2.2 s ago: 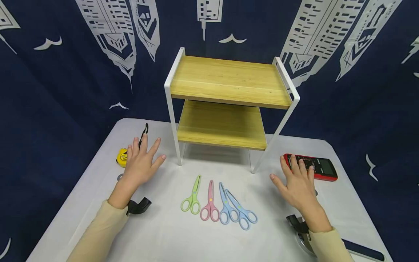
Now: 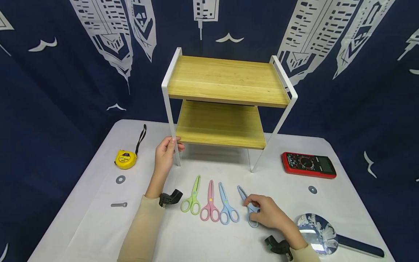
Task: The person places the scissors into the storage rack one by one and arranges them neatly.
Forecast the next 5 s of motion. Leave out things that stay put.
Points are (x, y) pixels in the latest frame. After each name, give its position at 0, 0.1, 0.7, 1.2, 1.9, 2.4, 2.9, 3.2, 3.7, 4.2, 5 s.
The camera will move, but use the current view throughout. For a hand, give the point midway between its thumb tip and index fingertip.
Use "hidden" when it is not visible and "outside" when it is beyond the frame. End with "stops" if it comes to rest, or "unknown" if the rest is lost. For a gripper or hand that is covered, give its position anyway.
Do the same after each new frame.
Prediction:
light blue scissors: (250, 207) (249, 205) (224, 139) (201, 80) (187, 77) stops
right hand: (252, 211) (252, 209) (230, 152) (201, 92) (192, 85) (194, 83) (196, 85) (207, 95) (233, 188) (230, 207) (229, 213)

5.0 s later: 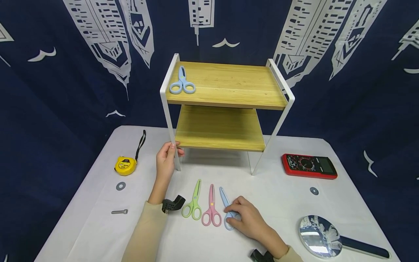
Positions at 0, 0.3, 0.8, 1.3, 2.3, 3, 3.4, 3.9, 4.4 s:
light blue scissors: (228, 208) (228, 209) (233, 209) (236, 205) (229, 128) (211, 80) (209, 82) (208, 82) (207, 84)
right hand: (230, 216) (231, 217) (235, 216) (238, 211) (235, 141) (211, 87) (209, 87) stops

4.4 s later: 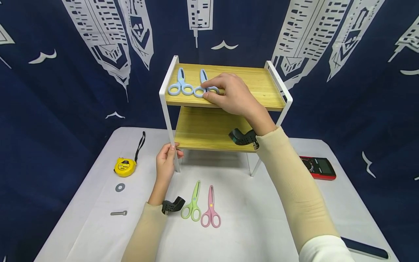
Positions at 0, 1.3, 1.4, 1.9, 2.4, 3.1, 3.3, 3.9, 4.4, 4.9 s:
pink scissors: (211, 208) (211, 208) (211, 208) (213, 208) (220, 205) (225, 205) (225, 204) (238, 150) (236, 128) (237, 83)
right hand: (207, 91) (214, 212) (214, 213) (217, 215) (225, 212) (229, 211) (229, 210) (243, 161) (242, 132) (239, 91)

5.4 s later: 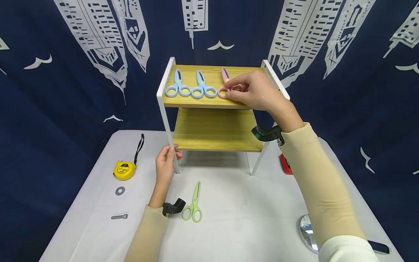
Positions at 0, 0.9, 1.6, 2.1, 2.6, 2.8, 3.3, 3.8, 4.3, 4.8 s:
light green scissors: (194, 204) (194, 204) (194, 204) (197, 207) (201, 208) (201, 208) (203, 208) (206, 202) (231, 151) (249, 87)
right hand: (229, 92) (230, 92) (202, 187) (197, 214) (204, 216) (204, 216) (206, 216) (210, 209) (232, 163) (248, 98)

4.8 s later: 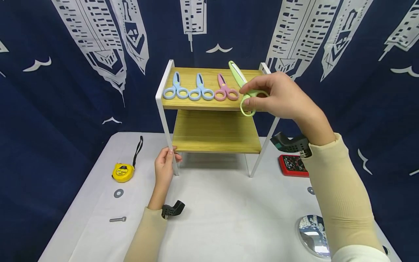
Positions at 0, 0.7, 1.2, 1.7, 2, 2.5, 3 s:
right hand: (247, 100) (248, 86) (249, 89) (249, 87) (253, 84) (248, 141) (241, 177)

